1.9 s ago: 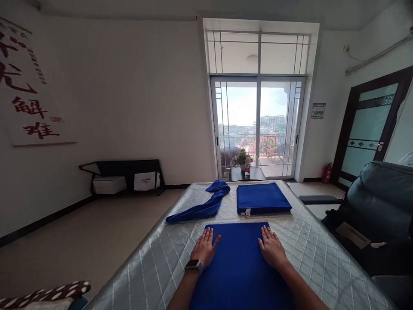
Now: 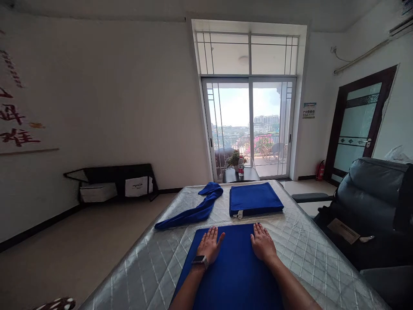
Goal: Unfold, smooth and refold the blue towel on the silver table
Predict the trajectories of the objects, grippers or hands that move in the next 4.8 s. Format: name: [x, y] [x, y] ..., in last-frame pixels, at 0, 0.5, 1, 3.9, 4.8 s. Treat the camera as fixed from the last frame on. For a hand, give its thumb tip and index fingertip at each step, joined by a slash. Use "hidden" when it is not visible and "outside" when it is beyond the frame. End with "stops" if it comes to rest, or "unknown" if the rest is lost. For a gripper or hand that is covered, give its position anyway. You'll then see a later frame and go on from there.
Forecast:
left hand: [223, 235]/[217, 228] [212, 239]/[205, 231] [213, 236]/[207, 229] [243, 269]/[237, 252] unknown
right hand: [252, 235]/[255, 225] [253, 236]/[255, 225] [252, 249]/[256, 235] [254, 265]/[258, 248] [257, 297]/[261, 272]

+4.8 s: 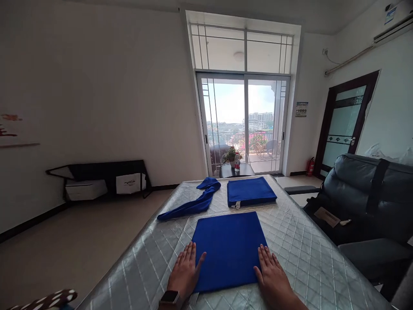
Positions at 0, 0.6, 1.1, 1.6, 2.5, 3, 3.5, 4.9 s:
right hand: [255, 266]/[258, 249] [256, 268]/[256, 251] [257, 268]/[256, 251] [251, 243]/[253, 231] [252, 244]/[253, 232] [250, 234]/[252, 224] [250, 230]/[252, 220] [249, 230]/[252, 220]

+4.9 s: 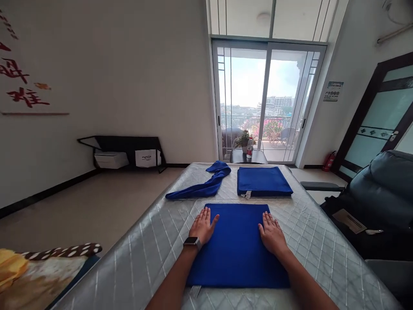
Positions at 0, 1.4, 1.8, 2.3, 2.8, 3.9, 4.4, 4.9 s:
left hand: [217, 217]/[210, 209] [257, 220]/[254, 211] [268, 216]/[264, 206] [224, 208]/[218, 203] [220, 204]/[213, 201] [218, 211]/[213, 205] [254, 227]/[252, 214] [205, 226]/[202, 217]
right hand: [260, 225]/[263, 214] [262, 214]/[264, 205] stops

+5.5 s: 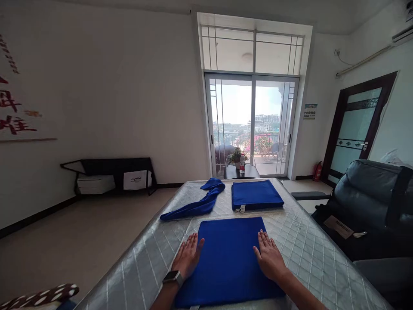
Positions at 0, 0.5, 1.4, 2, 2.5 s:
right hand: [256, 248]/[258, 234] [258, 251]/[260, 237] [258, 250]/[260, 237] [258, 254]/[259, 239] [263, 278]/[264, 258]

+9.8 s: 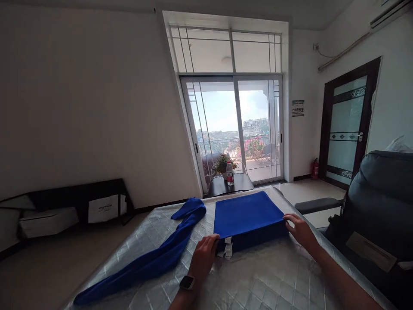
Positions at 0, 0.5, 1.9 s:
left hand: [217, 241]/[221, 239] [218, 244]/[221, 243] [229, 261]/[232, 237]
right hand: [286, 223]/[281, 220] [288, 227]/[284, 227] [273, 236]/[270, 222]

